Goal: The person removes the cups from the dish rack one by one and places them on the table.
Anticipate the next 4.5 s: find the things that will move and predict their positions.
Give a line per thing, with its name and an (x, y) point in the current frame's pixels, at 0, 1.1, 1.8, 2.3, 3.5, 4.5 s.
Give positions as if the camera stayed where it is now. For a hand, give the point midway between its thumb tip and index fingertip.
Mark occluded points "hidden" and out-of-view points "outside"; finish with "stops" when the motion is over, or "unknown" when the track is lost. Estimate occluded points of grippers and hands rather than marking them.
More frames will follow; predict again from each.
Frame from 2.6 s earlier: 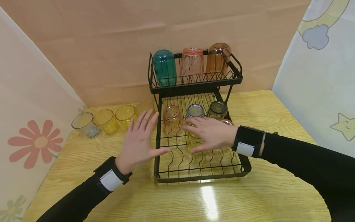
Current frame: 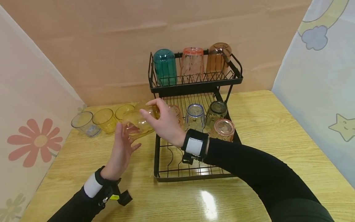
yellow translucent cup: (141, 121) (133, 135) (110, 144) (92, 145) (82, 145) (82, 145)
left hand: (126, 122) (126, 127) (104, 133) (87, 137) (79, 131) (146, 121)
right hand: (145, 108) (138, 135) (177, 149) (194, 139) (220, 122) (217, 134)

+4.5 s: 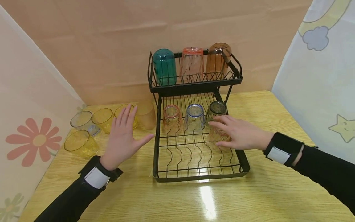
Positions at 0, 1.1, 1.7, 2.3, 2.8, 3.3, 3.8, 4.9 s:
pale pink translucent cup: (220, 136) (217, 129) (205, 121) (199, 114) (193, 115) (183, 119) (161, 134) (112, 140)
left hand: (145, 121) (181, 125) (183, 113) (181, 110) (187, 105) (178, 107) (157, 121) (107, 131)
right hand: (216, 135) (216, 124) (212, 106) (211, 101) (207, 104) (193, 109) (185, 133) (177, 143)

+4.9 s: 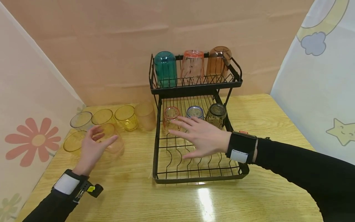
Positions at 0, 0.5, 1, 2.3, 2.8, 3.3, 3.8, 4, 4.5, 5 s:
left hand: (107, 132) (105, 134) (108, 134) (127, 120) (141, 121) (152, 117) (160, 118) (159, 117) (156, 113) (162, 112)
right hand: (178, 144) (168, 135) (162, 119) (160, 116) (162, 117) (162, 110) (167, 110) (171, 108) (180, 106) (182, 109)

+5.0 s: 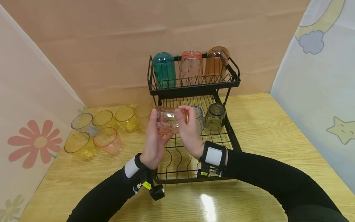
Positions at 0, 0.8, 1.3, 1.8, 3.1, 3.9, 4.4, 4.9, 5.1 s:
red-rimmed pink faceted cup: (169, 120) (158, 127) (137, 129) (132, 134) (127, 137) stops
blue-rimmed clear cup: (198, 118) (198, 118) (198, 118) (198, 118) (198, 118) (198, 118) (198, 118) (189, 122) (190, 122)
left hand: (161, 112) (147, 115) (137, 120) (138, 129) (134, 124) (167, 118) (182, 124) (186, 129) (188, 131)
right hand: (180, 109) (170, 129) (188, 151) (204, 143) unknown

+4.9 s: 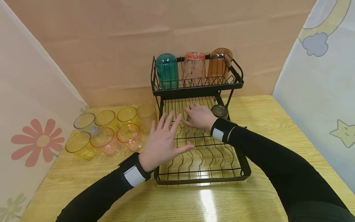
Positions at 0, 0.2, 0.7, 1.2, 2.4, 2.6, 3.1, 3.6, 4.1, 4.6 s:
blue-rimmed clear cup: (194, 123) (194, 123) (204, 123) (215, 126) (211, 126) (209, 126) (188, 132) (150, 131) (145, 131) (148, 134)
left hand: (189, 130) (191, 132) (197, 127) (207, 127) (201, 113) (201, 113) (181, 116) (158, 125) (153, 127) (155, 131)
right hand: (187, 117) (188, 115) (198, 113) (216, 113) (222, 114) (218, 114) (202, 129) (206, 146) (217, 132) (226, 122)

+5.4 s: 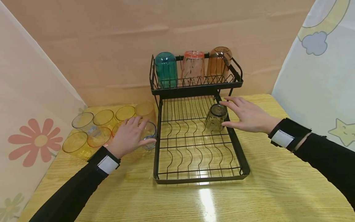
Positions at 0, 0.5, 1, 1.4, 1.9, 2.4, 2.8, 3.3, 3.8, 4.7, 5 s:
dark smoky gray cup: (216, 117) (216, 117) (216, 117) (216, 117) (216, 119) (214, 118) (215, 116) (219, 120) (227, 124) (174, 139) (144, 152)
left hand: (152, 131) (158, 126) (178, 127) (193, 129) (204, 130) (202, 121) (195, 111) (193, 111) (207, 111) (163, 126) (138, 140)
right hand: (225, 113) (220, 111) (211, 109) (205, 109) (208, 113) (210, 109) (214, 103) (226, 104) (232, 109) (199, 145) (198, 156)

